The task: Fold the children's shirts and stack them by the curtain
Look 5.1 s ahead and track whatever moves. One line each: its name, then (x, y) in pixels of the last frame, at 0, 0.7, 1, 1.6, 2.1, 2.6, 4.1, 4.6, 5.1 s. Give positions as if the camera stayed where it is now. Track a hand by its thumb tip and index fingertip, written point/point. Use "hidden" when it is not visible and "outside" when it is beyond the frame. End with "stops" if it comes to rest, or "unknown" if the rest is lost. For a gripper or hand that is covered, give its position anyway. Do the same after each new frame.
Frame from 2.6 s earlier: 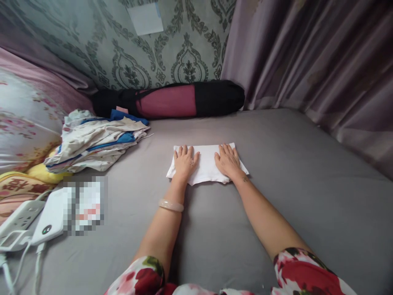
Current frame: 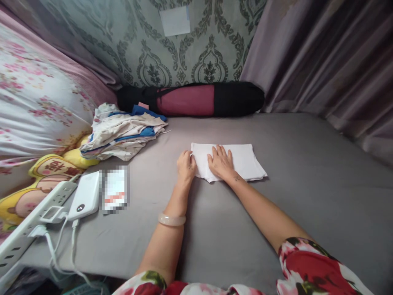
left hand: (191, 157)/(194, 153) (184, 155)/(187, 153) (182, 154)/(185, 152) (176, 152)/(177, 151) (179, 151)/(181, 149) (198, 163)/(203, 157) (216, 169)/(211, 157) stops
right hand: (209, 155)/(213, 147) (201, 156)/(205, 147) (196, 155)/(200, 147) (191, 154)/(193, 145) (188, 155)/(190, 147) (207, 155)/(208, 147) (225, 156)/(225, 148) (228, 157)/(229, 149) (237, 154)/(238, 147)

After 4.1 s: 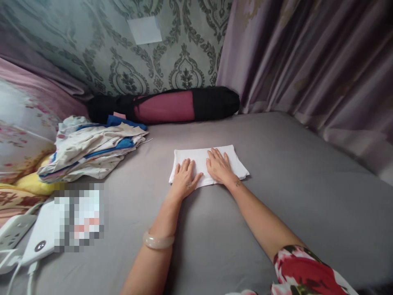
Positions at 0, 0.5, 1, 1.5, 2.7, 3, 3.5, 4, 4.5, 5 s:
folded white shirt: (208, 166) (208, 166) (208, 166) (208, 166) (208, 166) (209, 167) (209, 168) (230, 164) (301, 156) (341, 156)
right hand: (208, 160)/(208, 152) (212, 160)/(212, 152) (220, 156)/(221, 149) unknown

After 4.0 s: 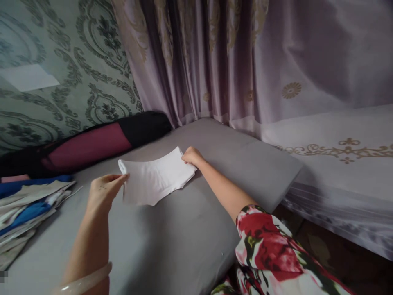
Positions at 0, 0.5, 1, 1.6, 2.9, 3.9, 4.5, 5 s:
folded white shirt: (157, 176) (203, 148) (226, 138) (228, 133) (227, 134) (187, 153) stops
left hand: (132, 173)/(128, 178) (183, 150)/(182, 155) (210, 144)/(210, 147) (211, 147)/(211, 148) (213, 148)/(212, 150) (198, 146)/(204, 148) (173, 169)/(176, 171) (136, 187)/(140, 187)
right hand: (185, 162)/(184, 162) (219, 137)/(221, 134) (236, 134)/(239, 124) (235, 134)/(238, 127) (234, 136)/(240, 130) (211, 146)/(210, 142) unknown

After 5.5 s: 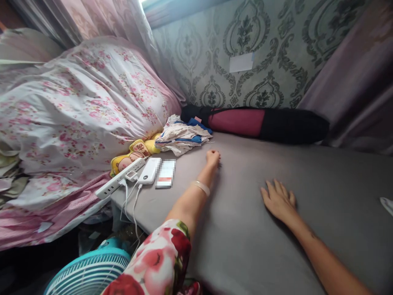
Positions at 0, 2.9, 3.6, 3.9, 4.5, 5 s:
pale patterned long-sleeve shirt: (179, 133) (254, 174) (271, 178) (272, 176) (270, 191) (275, 176)
left hand: (218, 153)/(221, 152) (266, 153)/(267, 158) (271, 170)/(268, 163) (264, 161)/(260, 154) (270, 171)/(264, 173) (258, 158)/(252, 159)
right hand: (265, 189)/(268, 183) (287, 181)/(281, 182) (324, 172)/(321, 174) (338, 169)/(334, 170) (323, 181)/(319, 176) (367, 176)/(351, 168)

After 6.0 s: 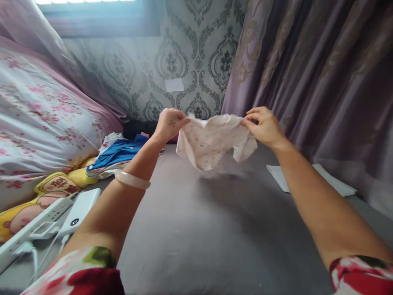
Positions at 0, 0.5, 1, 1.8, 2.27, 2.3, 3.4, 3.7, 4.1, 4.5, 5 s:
pale patterned long-sleeve shirt: (212, 142) (215, 145) (211, 139) (218, 163) (204, 206) (204, 207) (204, 195) (204, 195) (204, 195) (204, 195) (207, 186)
right hand: (240, 120)/(241, 122) (239, 117)/(241, 121) (241, 116)/(242, 119) (254, 126)/(251, 126) (231, 150)/(228, 152) (228, 154)/(226, 155) (213, 169)/(213, 168) (211, 165)/(211, 165) (211, 162)/(211, 162) (232, 164)/(232, 168) (248, 204)/(252, 204)

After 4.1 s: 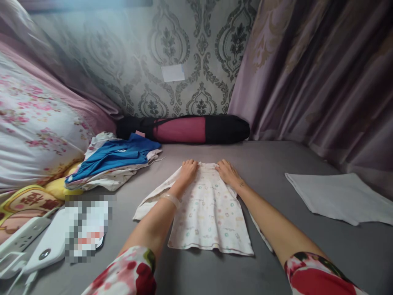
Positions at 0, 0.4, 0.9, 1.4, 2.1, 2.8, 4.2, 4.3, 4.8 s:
pale patterned long-sleeve shirt: (209, 209) (209, 209) (213, 206) (213, 205) (212, 205) (212, 205) (208, 201) (208, 201) (211, 198)
left hand: (198, 165)/(197, 167) (209, 170)/(211, 168) (227, 179)/(233, 178) (239, 187)/(235, 175) (242, 189)/(234, 173) (222, 198)/(218, 187) unknown
right hand: (216, 167)/(216, 167) (243, 172)/(243, 177) (266, 228)/(270, 228) (293, 178)/(291, 174) (263, 184)/(258, 179) (234, 183)/(236, 174) (187, 175)/(186, 168) (185, 176)/(185, 169) (179, 179)/(183, 170)

